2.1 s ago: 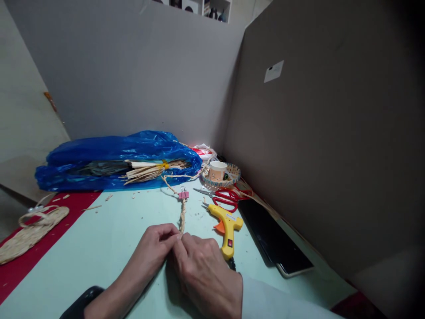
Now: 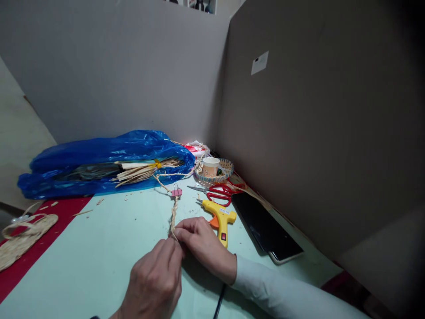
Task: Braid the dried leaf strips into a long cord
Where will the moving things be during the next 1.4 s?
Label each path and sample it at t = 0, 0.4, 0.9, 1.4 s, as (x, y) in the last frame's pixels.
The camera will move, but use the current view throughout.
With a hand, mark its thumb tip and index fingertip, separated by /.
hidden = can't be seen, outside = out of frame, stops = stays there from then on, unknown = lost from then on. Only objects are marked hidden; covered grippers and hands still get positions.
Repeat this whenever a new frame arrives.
left hand: (177, 250)/(182, 258) (173, 235)/(171, 253) (180, 231)/(172, 243) (177, 238)/(174, 249)
right hand: (174, 233)/(179, 248) (171, 231)/(173, 243) (178, 234)/(175, 246) (175, 261)/(171, 259)

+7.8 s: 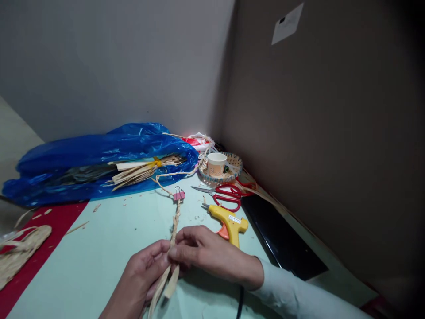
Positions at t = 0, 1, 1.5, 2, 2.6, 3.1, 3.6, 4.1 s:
braided dried leaf cord: (175, 225) (177, 231) (173, 232) (174, 234) (176, 232) (176, 234) stops
left hand: (182, 251)/(180, 257) (178, 253)/(173, 268) (168, 276)/(171, 292) (168, 266)/(173, 276) (181, 258)/(175, 271) (179, 263)/(173, 281) (183, 264)/(171, 279) (183, 268)/(179, 272)
right hand: (173, 253)/(174, 260) (176, 257)/(183, 263) (176, 256)/(174, 275) (172, 262)/(175, 267) (177, 264)/(181, 275) (178, 283)/(182, 288) (161, 307)/(169, 298) (172, 266)/(177, 264)

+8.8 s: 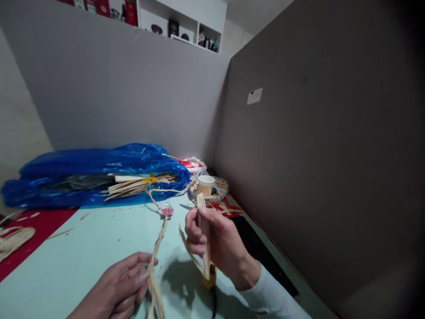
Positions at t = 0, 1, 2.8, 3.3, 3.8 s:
braided dried leaf cord: (159, 241) (157, 233) (154, 238) (156, 234) (157, 233)
wide dried leaf strip: (205, 236) (152, 276) (147, 287) (150, 269) (144, 299)
thin dried leaf strip: (191, 253) hidden (271, 197) (238, 211) (238, 211)
left hand: (159, 261)/(157, 261) (161, 268)/(156, 282) (160, 279)/(148, 288) (160, 279)/(152, 285) (161, 276)/(152, 287)
right hand: (201, 207)/(191, 227) (148, 273)/(155, 255) (281, 182)/(278, 179) (158, 311)/(144, 305) outside

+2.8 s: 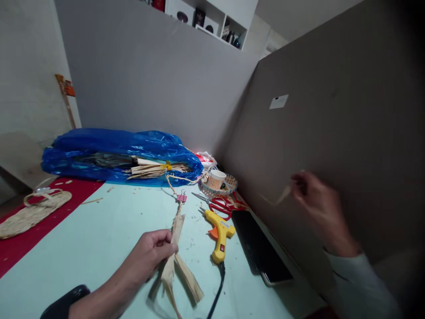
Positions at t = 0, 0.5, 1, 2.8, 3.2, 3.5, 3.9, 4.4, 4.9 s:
braided dried leaf cord: (178, 214) (180, 211) (181, 211) (182, 219) (180, 219) (182, 219) (181, 219) (182, 221) (182, 223)
wide dried leaf strip: (172, 251) (175, 238) (173, 258) (174, 246) (171, 253) (175, 254) (211, 255) (176, 248) (180, 247)
thin dried leaf strip: (282, 197) (247, 206) stops
left hand: (183, 247)/(172, 252) (184, 245)/(176, 250) (185, 244)/(175, 252) (184, 232)/(179, 250) (185, 237)/(175, 253) (185, 241)/(176, 257) (183, 233)/(177, 236) (183, 239)/(176, 244) (185, 241)/(176, 250)
right hand: (297, 183)/(293, 181) (190, 264)/(177, 260) (164, 315)/(152, 309) (190, 220)/(189, 222) (188, 231)/(184, 234) (189, 225)/(186, 231) (202, 210)/(199, 217) (185, 255)/(184, 255) (183, 257)/(190, 267)

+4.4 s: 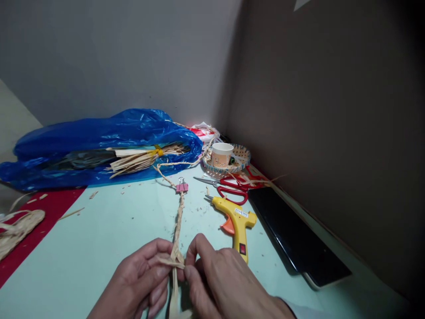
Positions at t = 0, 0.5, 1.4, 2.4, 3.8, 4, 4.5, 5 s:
wide dried leaf strip: (175, 264) (182, 261) (178, 296) outside outside outside outside outside
left hand: (181, 257)/(177, 256) (184, 258)/(177, 265) (189, 258)/(183, 266) (179, 254)/(171, 267) (184, 262)/(175, 278) (189, 266)/(179, 276) (179, 260)/(175, 271) (183, 266)/(178, 278)
right hand: (190, 271)/(190, 267) (188, 275)/(200, 285) (185, 277)/(191, 289) (183, 285)/(173, 284) (187, 299)/(184, 298) (174, 314)/(177, 318) (167, 303)/(173, 280) (173, 274)/(174, 275)

